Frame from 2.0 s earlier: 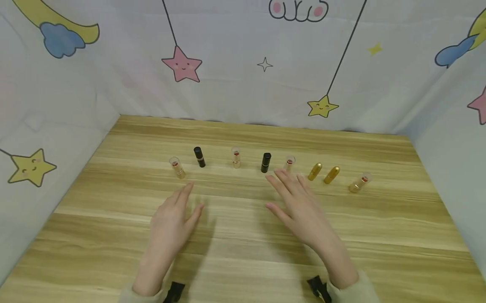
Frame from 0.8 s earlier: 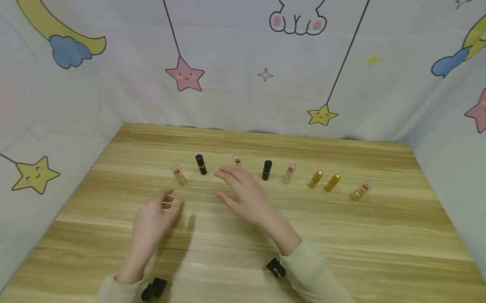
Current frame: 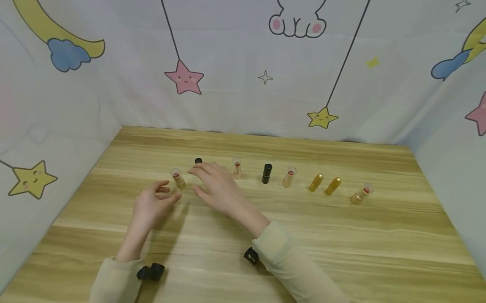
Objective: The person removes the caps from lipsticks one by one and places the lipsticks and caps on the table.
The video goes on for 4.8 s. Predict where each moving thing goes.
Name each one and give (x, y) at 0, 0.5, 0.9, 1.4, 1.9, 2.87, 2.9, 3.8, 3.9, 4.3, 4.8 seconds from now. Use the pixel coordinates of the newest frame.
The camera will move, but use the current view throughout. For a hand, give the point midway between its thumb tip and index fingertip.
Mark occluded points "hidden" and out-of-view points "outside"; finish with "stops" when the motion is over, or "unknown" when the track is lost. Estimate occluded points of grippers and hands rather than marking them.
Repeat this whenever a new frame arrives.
clear plastic lipstick cap: (175, 173) (175, 173) (175, 173) hidden hidden hidden hidden (186, 177) (189, 176) (194, 177) (195, 177)
left hand: (172, 186) (175, 183) (177, 183) (176, 184) (175, 185) (174, 187) (174, 188) (178, 187) (179, 187) (182, 188) (183, 189)
right hand: (188, 178) (180, 176) (174, 175) (170, 175) (167, 173) (170, 176) (170, 176) (180, 175) (182, 175) (188, 174) (189, 175)

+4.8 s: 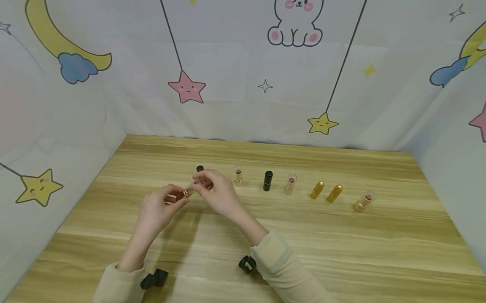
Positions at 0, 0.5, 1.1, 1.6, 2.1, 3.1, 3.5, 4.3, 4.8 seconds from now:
gold lipstick with red tip: (188, 191) (187, 192) (189, 193) (188, 196) (186, 198) (178, 196) (174, 196) (171, 197) (170, 199)
clear plastic lipstick cap: (196, 183) (196, 184) (197, 185) (197, 185) (199, 186) (200, 182) (199, 184) (191, 190) (187, 194)
left hand: (184, 195) (185, 196) (186, 197) (183, 200) (181, 202) (176, 201) (175, 200) stops
right hand: (190, 181) (190, 183) (191, 183) (194, 181) (196, 179) (198, 176) (195, 180) (182, 187) (180, 193)

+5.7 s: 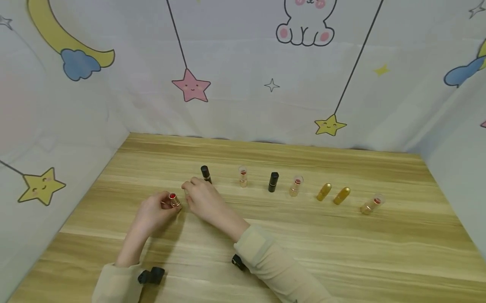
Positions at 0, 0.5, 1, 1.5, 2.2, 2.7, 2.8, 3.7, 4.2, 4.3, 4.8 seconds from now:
left hand: (175, 205) (174, 207) (174, 208) (174, 209) (174, 208) (174, 206) (174, 206) (171, 201) (175, 190) (177, 188) (195, 175)
right hand: (183, 191) (180, 192) (180, 192) (177, 194) (177, 192) (176, 187) (177, 187) (176, 179) (187, 169) (190, 167) (199, 162)

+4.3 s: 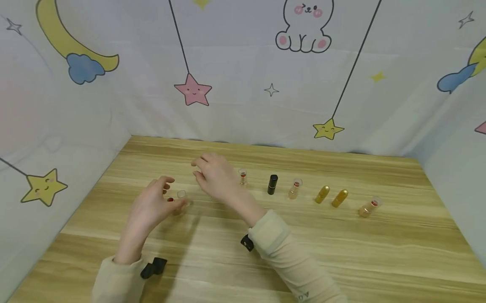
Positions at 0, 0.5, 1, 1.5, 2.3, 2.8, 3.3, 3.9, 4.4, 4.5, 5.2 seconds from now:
black lipstick cap: (205, 172) (205, 172) (205, 172) (203, 171) (203, 172) (204, 170) (209, 165) (221, 165) (223, 168) stops
left hand: (178, 189) (195, 176) (203, 177) (199, 177) (200, 180) (202, 180) (204, 176) (209, 176) stops
right hand: (191, 168) (200, 164) (200, 166) (199, 169) (200, 171) (201, 170) (201, 165) (211, 163) (217, 165) stops

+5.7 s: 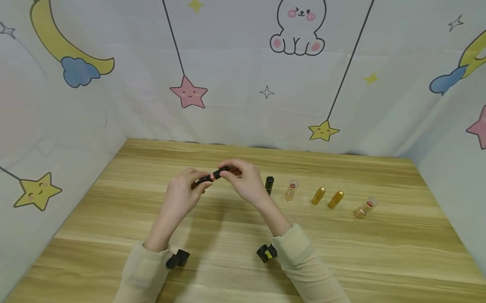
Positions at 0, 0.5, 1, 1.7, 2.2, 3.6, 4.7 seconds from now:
black lipstick cap: (221, 172) (223, 172) (228, 170) (234, 169) (228, 173) (213, 182) (211, 183)
left hand: (207, 179) (207, 181) (205, 182) (203, 180) (203, 179) (200, 187) (199, 189)
right hand: (216, 170) (217, 170) (223, 167) (228, 167) (222, 172) (210, 184) (208, 185)

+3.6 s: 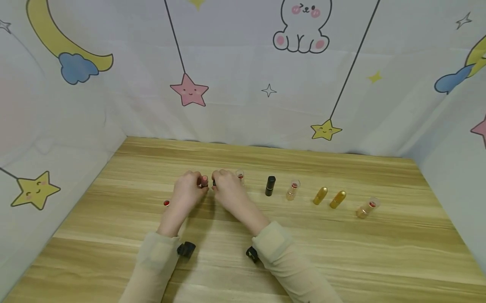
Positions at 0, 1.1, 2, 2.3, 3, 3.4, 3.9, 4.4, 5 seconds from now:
left hand: (200, 187) (200, 189) (200, 189) (201, 189) (201, 183) (200, 177) (206, 174) (219, 173) (236, 179)
right hand: (211, 184) (209, 184) (209, 186) (209, 185) (206, 179) (200, 172) (213, 167) (228, 165) (234, 171)

